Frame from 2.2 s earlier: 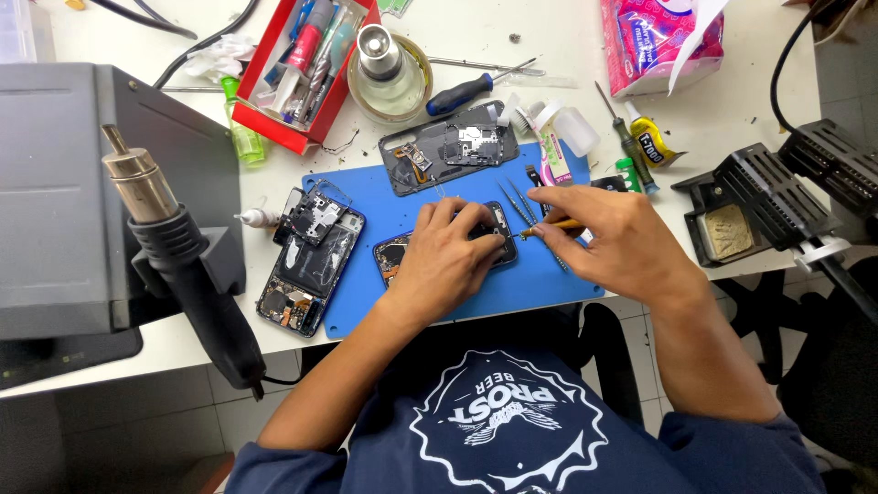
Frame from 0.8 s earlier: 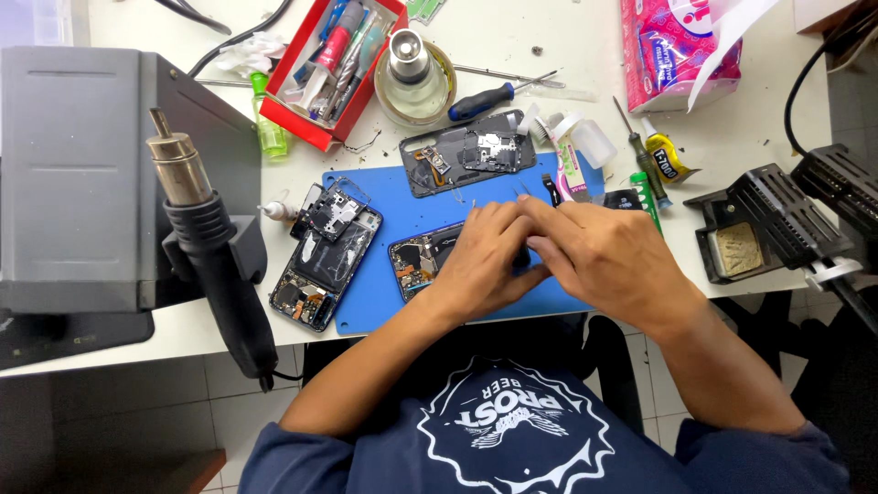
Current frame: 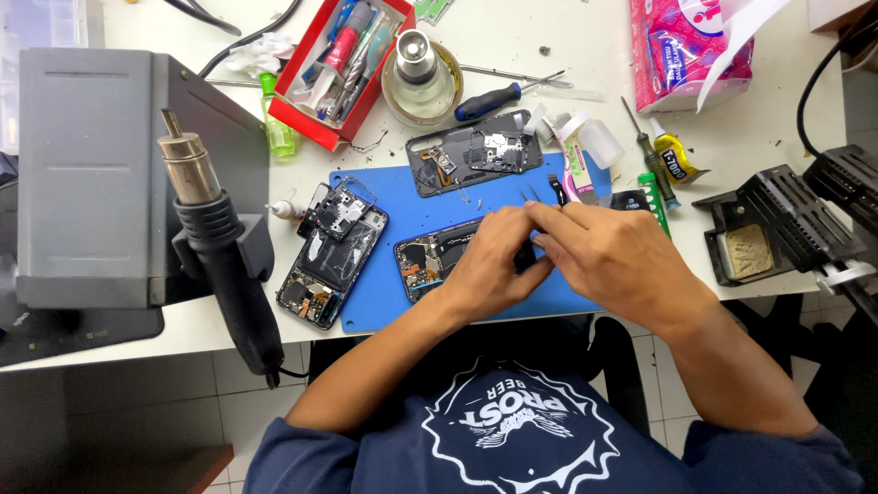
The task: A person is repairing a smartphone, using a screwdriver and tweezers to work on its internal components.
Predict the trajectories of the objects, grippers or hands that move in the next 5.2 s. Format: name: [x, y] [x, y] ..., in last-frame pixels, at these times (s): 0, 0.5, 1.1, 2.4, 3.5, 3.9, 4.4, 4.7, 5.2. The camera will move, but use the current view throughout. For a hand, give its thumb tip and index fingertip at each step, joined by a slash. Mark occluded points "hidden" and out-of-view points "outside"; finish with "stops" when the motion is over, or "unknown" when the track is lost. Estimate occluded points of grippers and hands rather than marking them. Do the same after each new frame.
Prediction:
left hand: [551, 255]/[549, 233] [513, 257]/[542, 219] [496, 230]/[526, 196] [524, 201]/[532, 185] [512, 206]/[516, 215] [490, 189]/[506, 198] stops
right hand: [543, 237]/[529, 207] [552, 239]/[518, 209] [539, 243]/[510, 209] [577, 208]/[596, 164] [574, 217]/[593, 178] [581, 213]/[599, 176] [582, 208]/[599, 177] [583, 206]/[601, 179] [579, 206]/[602, 186]

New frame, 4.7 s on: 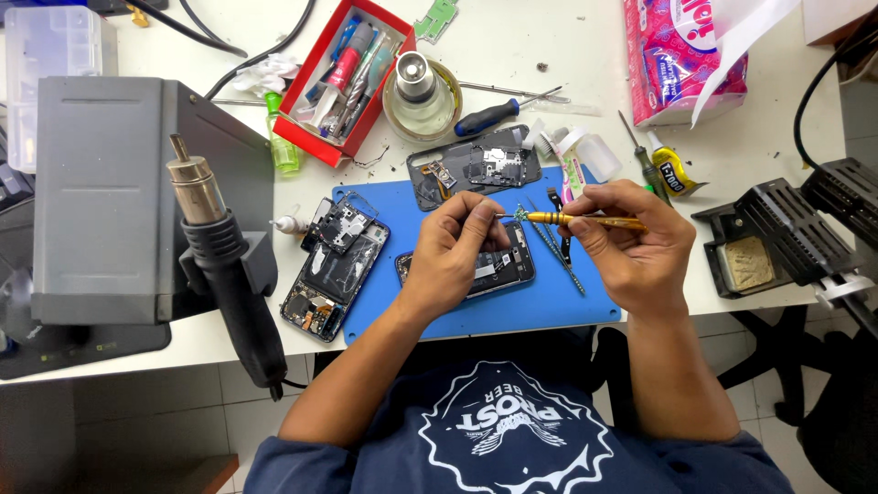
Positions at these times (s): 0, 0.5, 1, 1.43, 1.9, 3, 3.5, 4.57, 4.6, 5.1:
gold precision screwdriver: [579, 220] [579, 223] [580, 237] [571, 237] [549, 241] hidden hidden hidden hidden [570, 220]
left hand: [489, 206]/[505, 216] [490, 205]/[506, 214] [504, 243]/[504, 227] [504, 253]/[506, 234] [504, 257]/[507, 234] [541, 262]/[538, 234] [503, 243]/[517, 231] [500, 232]/[515, 232] [502, 232]/[514, 232] [513, 231]/[524, 219]
right hand: [577, 220]/[593, 193] [572, 220]/[594, 201] [567, 236]/[560, 205] [557, 233]/[541, 204] [544, 240]/[524, 215] [530, 236]/[500, 215] [530, 235]/[499, 210] [526, 241]/[496, 209] [526, 241]/[498, 208] [555, 221]/[559, 164]

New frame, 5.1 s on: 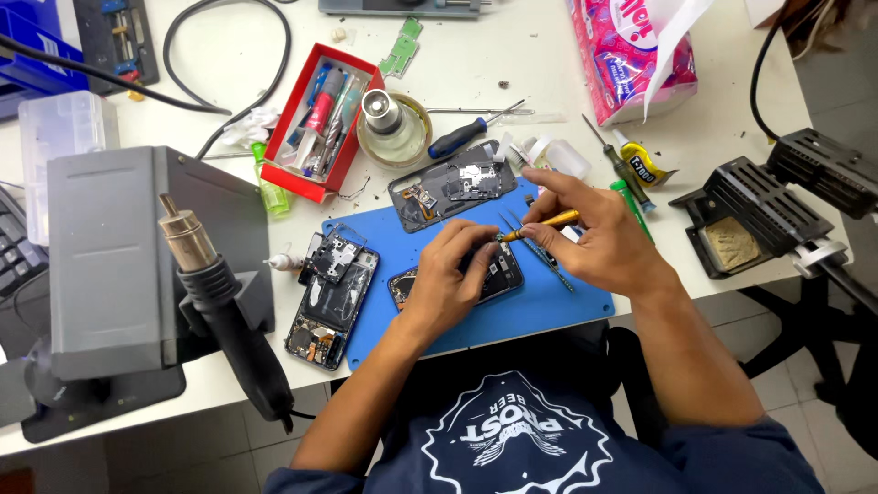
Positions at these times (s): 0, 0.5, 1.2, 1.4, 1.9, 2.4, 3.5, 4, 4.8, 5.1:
gold precision screwdriver: [540, 225] [551, 198] [556, 176] [569, 176] [561, 177] [556, 178] [535, 232] [529, 231] hidden hidden
left hand: [491, 242]/[500, 230] [501, 234]/[499, 230] [494, 210]/[503, 217] [478, 208]/[492, 219] [484, 210]/[498, 226] [480, 208]/[493, 223] [477, 239]/[489, 234] [480, 242]/[489, 233] [507, 268]/[503, 247] [514, 267]/[503, 249]
right hand: [527, 228]/[521, 175] [541, 202]/[552, 154] [553, 170]/[563, 127] [573, 165]/[588, 122] [564, 171]/[582, 127] [550, 178]/[577, 133] [519, 236]/[520, 200] [511, 237]/[508, 201] [492, 258]/[495, 253] [499, 248]/[489, 243]

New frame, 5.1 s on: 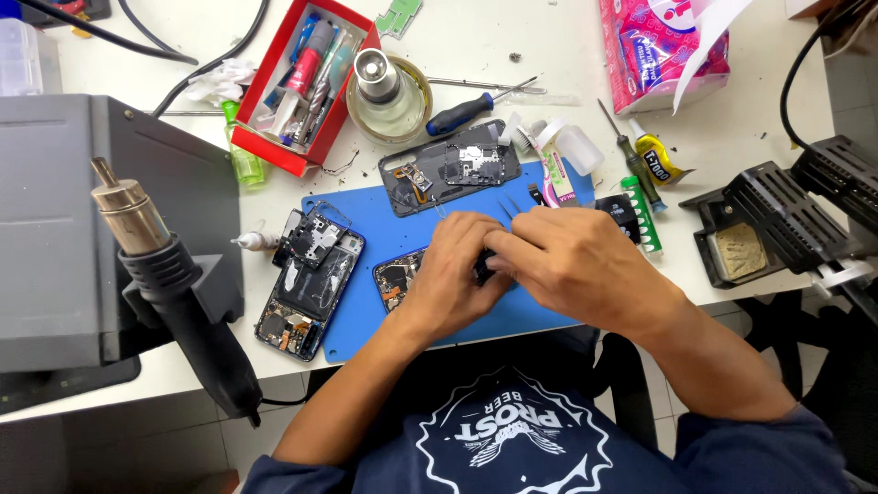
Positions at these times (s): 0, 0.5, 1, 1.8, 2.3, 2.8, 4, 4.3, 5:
left hand: [515, 265]/[505, 244] [470, 264]/[493, 231] [462, 260]/[483, 244] [469, 263]/[479, 262] [469, 260]/[483, 257] [490, 240]/[493, 226] [462, 215]/[475, 232] [461, 215]/[472, 229] [464, 214]/[476, 224]
right hand: [503, 246]/[493, 239] [498, 246]/[509, 250] [500, 253]/[498, 245] [500, 252]/[472, 237] [500, 250]/[483, 228] [540, 220]/[546, 176] [555, 216]/[577, 183] [550, 220]/[572, 190] [548, 220]/[570, 198]

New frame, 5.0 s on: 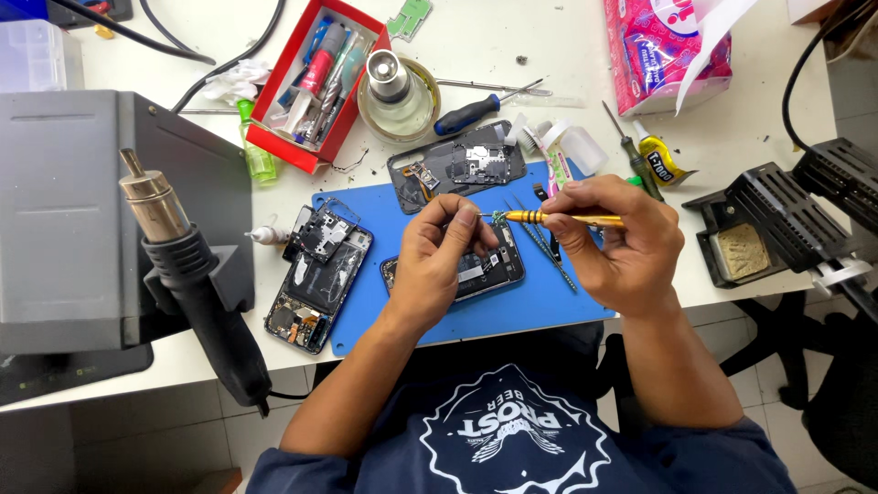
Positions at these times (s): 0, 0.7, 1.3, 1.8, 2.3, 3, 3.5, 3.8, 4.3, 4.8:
gold precision screwdriver: [562, 218] [535, 215] [521, 216] hidden hidden hidden hidden hidden hidden hidden
left hand: [468, 209]/[480, 219] [456, 217]/[466, 210] [459, 220]/[473, 212] [500, 229]/[489, 208] [506, 230]/[502, 185] [499, 237]/[486, 161] [455, 236]/[489, 201] [468, 253]/[479, 251] [479, 264]/[494, 246] [479, 263]/[495, 248]
right hand: [550, 214]/[571, 192] [522, 211]/[507, 182] [511, 220]/[491, 196] [492, 218]/[500, 208] [490, 213]/[498, 198] [490, 221]/[491, 209] [490, 219]/[480, 208] [489, 218]/[470, 192] [492, 218]/[447, 183] [498, 227]/[451, 190]

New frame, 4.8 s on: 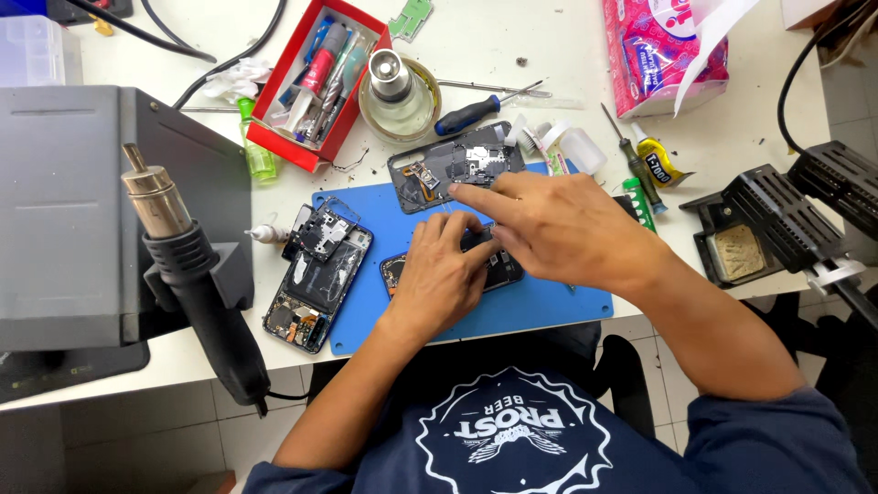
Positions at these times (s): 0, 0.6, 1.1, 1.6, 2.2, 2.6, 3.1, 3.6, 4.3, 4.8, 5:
gold precision screwdriver: hidden hidden hidden [574, 162] [572, 166] [588, 167] [595, 172] stops
left hand: [480, 264]/[497, 248] [477, 263]/[496, 248] [479, 264]/[498, 246] [501, 201]/[505, 189] [519, 191]/[522, 192] [503, 174]/[504, 192] [505, 174]/[510, 202] stops
right hand: [501, 227]/[454, 190] [499, 222]/[478, 200] [499, 213]/[485, 173] [556, 164]/[619, 105] [556, 167]/[620, 114] [583, 163]/[651, 118] [585, 171]/[667, 120] [582, 174]/[665, 122] [583, 173]/[663, 122] [576, 177]/[662, 127] [577, 177]/[659, 128]

